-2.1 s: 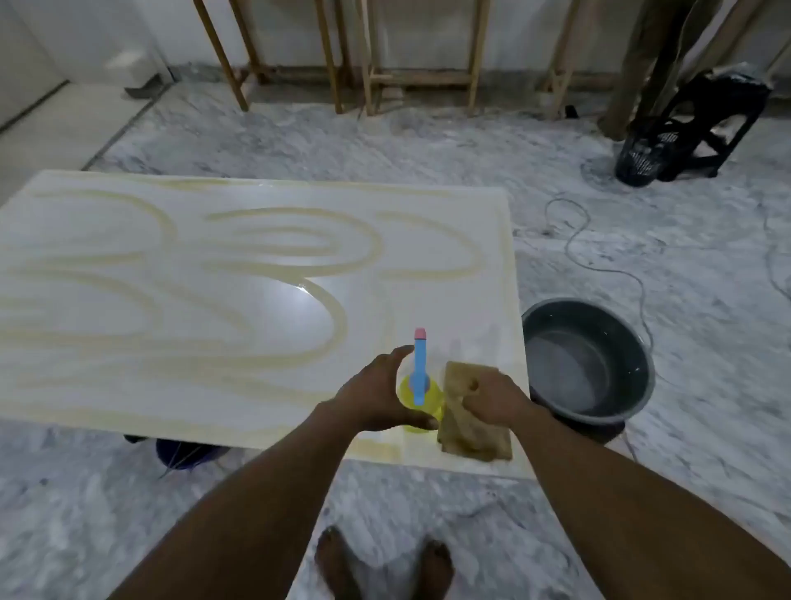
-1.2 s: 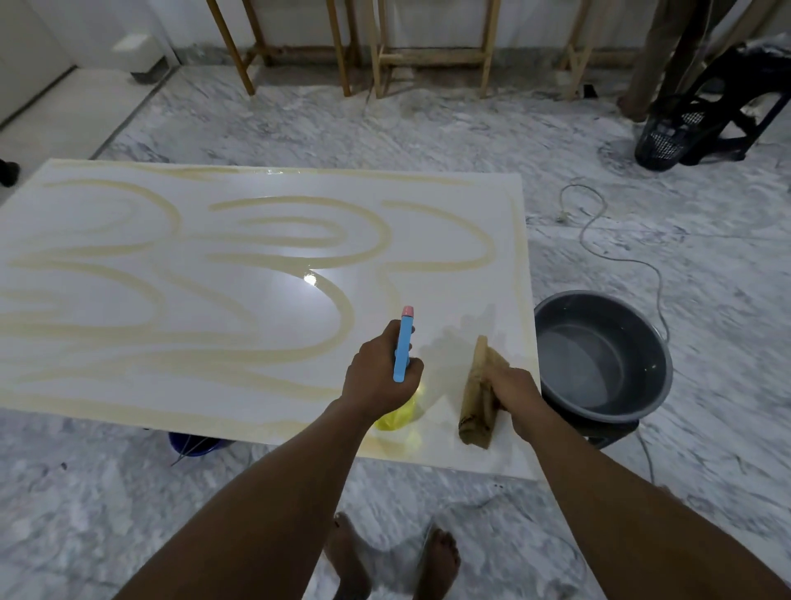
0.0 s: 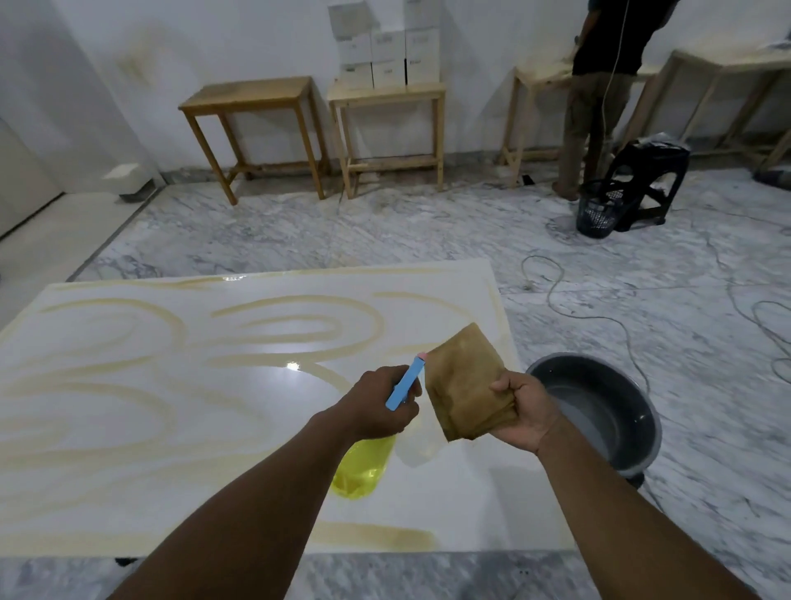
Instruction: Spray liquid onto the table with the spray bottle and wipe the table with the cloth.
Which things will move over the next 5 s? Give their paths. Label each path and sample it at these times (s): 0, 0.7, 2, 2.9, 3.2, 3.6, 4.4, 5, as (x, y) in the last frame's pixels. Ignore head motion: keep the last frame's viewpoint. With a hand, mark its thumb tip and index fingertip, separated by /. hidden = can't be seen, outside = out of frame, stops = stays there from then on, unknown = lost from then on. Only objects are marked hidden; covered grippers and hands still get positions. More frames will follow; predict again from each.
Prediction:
yellow spray bottle with blue nozzle: (367, 455) (308, 447) (367, 331) (359, 373) (338, 437) (317, 436) (336, 359) (298, 434)
folded tan cloth: (467, 384) (425, 375) (441, 265) (457, 344) (439, 405) (416, 392) (412, 284) (405, 371)
left hand: (410, 406)/(412, 399) (388, 387)/(354, 402) (403, 276)/(392, 291) (400, 318)/(389, 331) (386, 366)/(377, 380) (364, 362)/(352, 381) (365, 307)/(357, 321) (337, 363)/(326, 378)
right hand: (490, 389)/(472, 373) (439, 371)/(426, 360) (455, 268)/(444, 264) (459, 363)/(443, 350) (437, 427)/(424, 410) (424, 374)/(423, 380) (417, 301)/(401, 291) (409, 402)/(391, 383)

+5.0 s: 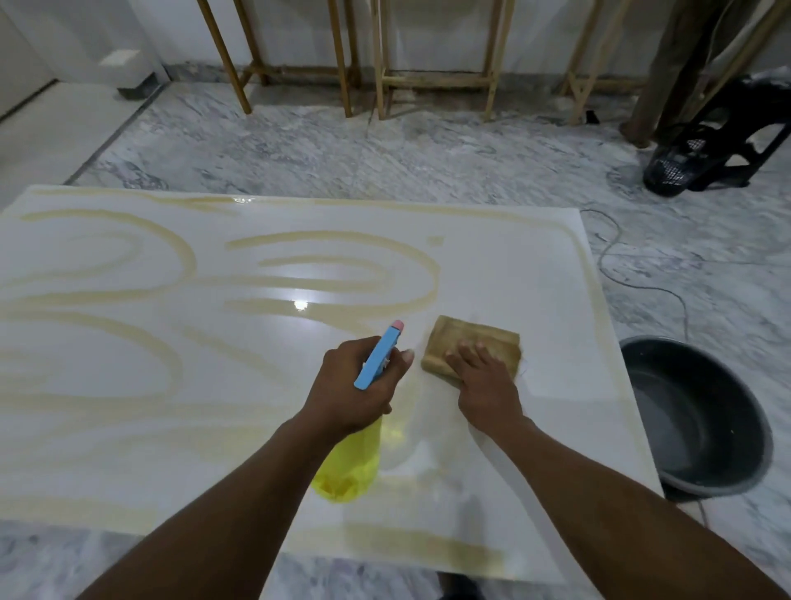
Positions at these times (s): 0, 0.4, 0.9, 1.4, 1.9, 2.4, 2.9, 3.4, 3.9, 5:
yellow spray bottle with blue nozzle: (355, 448) (278, 598) (294, 407) (320, 309) (289, 359) outside (208, 531) (278, 330) (268, 346) outside
folded tan cloth: (471, 350) (446, 469) (443, 339) (440, 224) (431, 284) (396, 453) (393, 445) (406, 207) (400, 255) (359, 501)
left hand: (411, 349)/(394, 368) (355, 461)/(334, 475) (353, 306)/(337, 328) (365, 240)/(351, 260) (341, 281)/(324, 298) (253, 483)/(251, 485) (280, 408)/(272, 422) (323, 250)/(313, 268) (313, 270)/(299, 289) (182, 547)/(169, 564)
right hand: (474, 390)/(450, 361) (440, 508)/(420, 471) (447, 323)/(437, 325) (431, 241)/(422, 229) (425, 313)/(414, 305) (383, 499)/(370, 454) (392, 435)/(387, 447) (407, 202)/(410, 216) (389, 276)/(382, 263) (352, 534)/(333, 503)

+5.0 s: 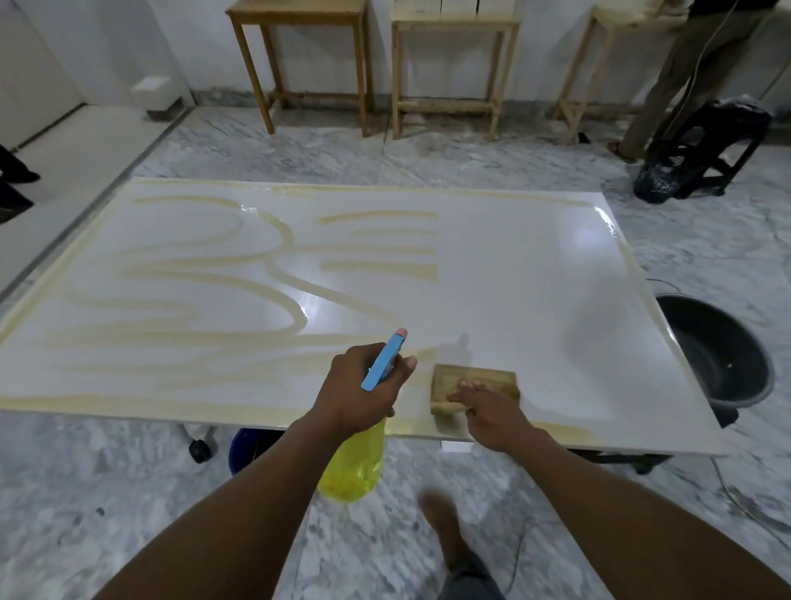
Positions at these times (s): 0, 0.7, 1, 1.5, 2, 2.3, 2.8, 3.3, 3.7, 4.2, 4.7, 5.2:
yellow spray bottle with blue nozzle: (357, 449) (340, 347) (353, 262) (358, 246) (348, 265) (323, 326) (255, 463) (301, 345) (354, 247) (377, 242) (372, 277) (299, 410)
folded tan cloth: (473, 390) (456, 247) (439, 196) (423, 209) (424, 238) (421, 293) (407, 386) (429, 291) (429, 167) (430, 204) (426, 243) (402, 344)
left hand: (413, 358)/(396, 378) (386, 268)/(375, 285) (386, 201)/(374, 219) (387, 198)/(379, 212) (379, 217)/(369, 227) (363, 262)/(349, 277) (319, 366)/(300, 386) (347, 267)/(334, 286) (384, 193)/(375, 208) (402, 198)/(395, 215) (403, 223)/(393, 237) (348, 325)/(337, 342)
right hand: (473, 411)/(450, 396) (462, 239)/(446, 238) (444, 186)/(430, 189) (413, 221)/(415, 216) (412, 247)/(410, 243) (408, 305)/(404, 296) (391, 395)/(392, 390) (432, 283)/(430, 279) (447, 176)/(433, 164) (425, 222)/(417, 209) (419, 261)/(415, 246) (393, 373)/(383, 351)

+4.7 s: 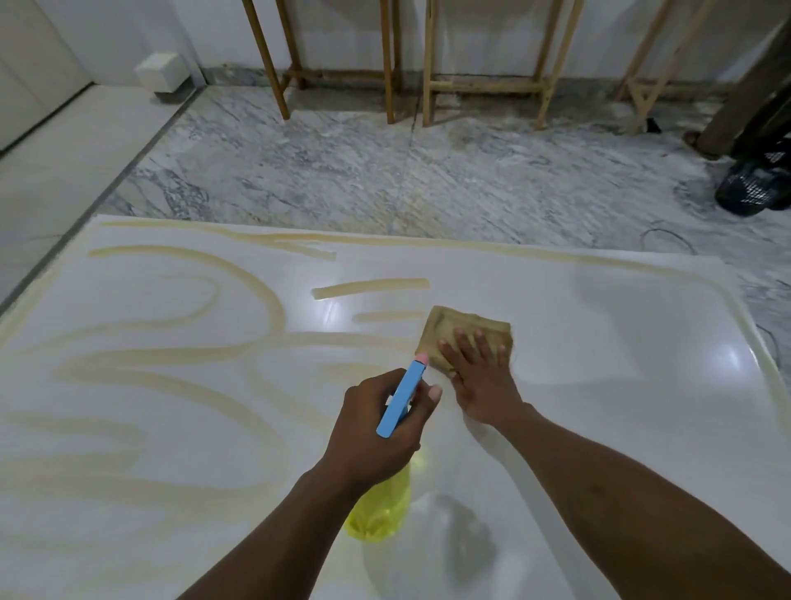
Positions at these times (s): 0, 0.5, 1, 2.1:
yellow spray bottle with blue nozzle: (382, 496) outside outside (229, 459)
folded tan cloth: (465, 340) (426, 532) (408, 573) (405, 290)
left hand: (437, 383)/(420, 404) outside outside (296, 362)/(287, 381)
right hand: (454, 371)/(448, 340) (411, 586)/(398, 531) (418, 535)/(418, 531) (387, 316)/(389, 298)

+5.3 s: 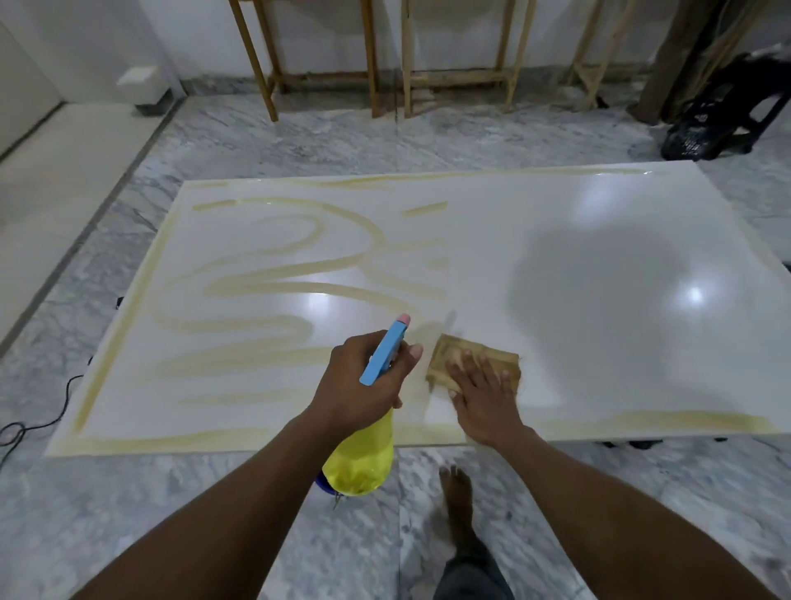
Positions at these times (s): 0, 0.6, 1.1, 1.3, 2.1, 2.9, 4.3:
yellow spray bottle with blue nozzle: (362, 445) (350, 367) (369, 234) (371, 232) (339, 316) (272, 445) (353, 276)
folded tan cloth: (473, 367) (469, 304) (426, 162) (429, 189) (426, 276) (388, 386) (435, 226)
left hand: (419, 346)/(400, 367) (403, 277)/(388, 295) (394, 173)/(388, 196) (392, 178)/(388, 198) (371, 243)/(364, 257) (321, 342)/(312, 364) (379, 215)/(368, 234)
right hand: (453, 389)/(452, 361) (475, 278)/(468, 288) (439, 172)/(434, 168) (419, 208)/(421, 200) (410, 294)/(405, 281) (403, 382)/(396, 390) (429, 244)/(420, 239)

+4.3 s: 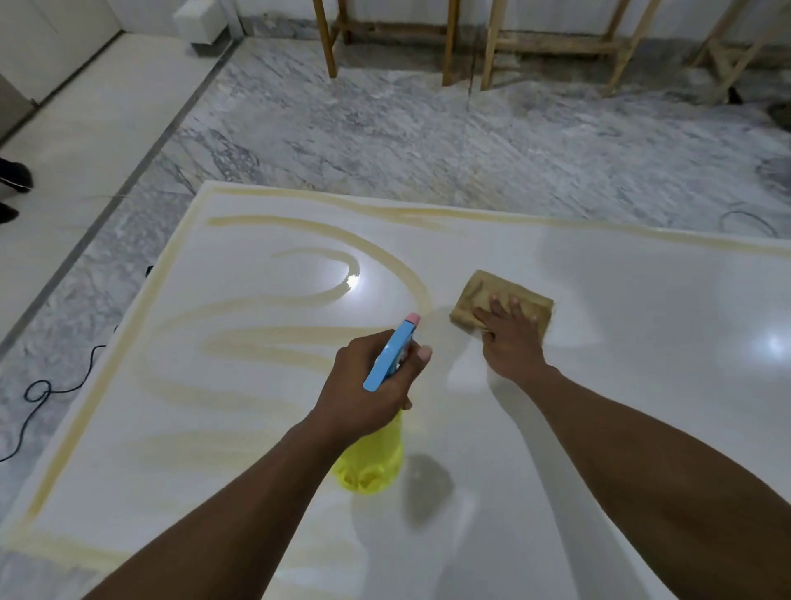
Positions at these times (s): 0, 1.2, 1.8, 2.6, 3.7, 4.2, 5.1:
yellow spray bottle with blue nozzle: (372, 447) outside (248, 387) (279, 396) outside outside (234, 389)
folded tan cloth: (501, 307) (342, 564) (434, 198) (423, 274) outside (363, 425) (372, 256)
left hand: (427, 347)/(406, 370) outside (302, 285)/(296, 304) (320, 311)/(317, 328) outside (142, 537)/(130, 559) (277, 296)/(268, 315)
right hand: (489, 334)/(477, 315) (361, 546)/(349, 531) (451, 209)/(436, 197) (406, 295)/(402, 276) outside/(279, 592) (361, 402)/(361, 395) (361, 277)/(354, 258)

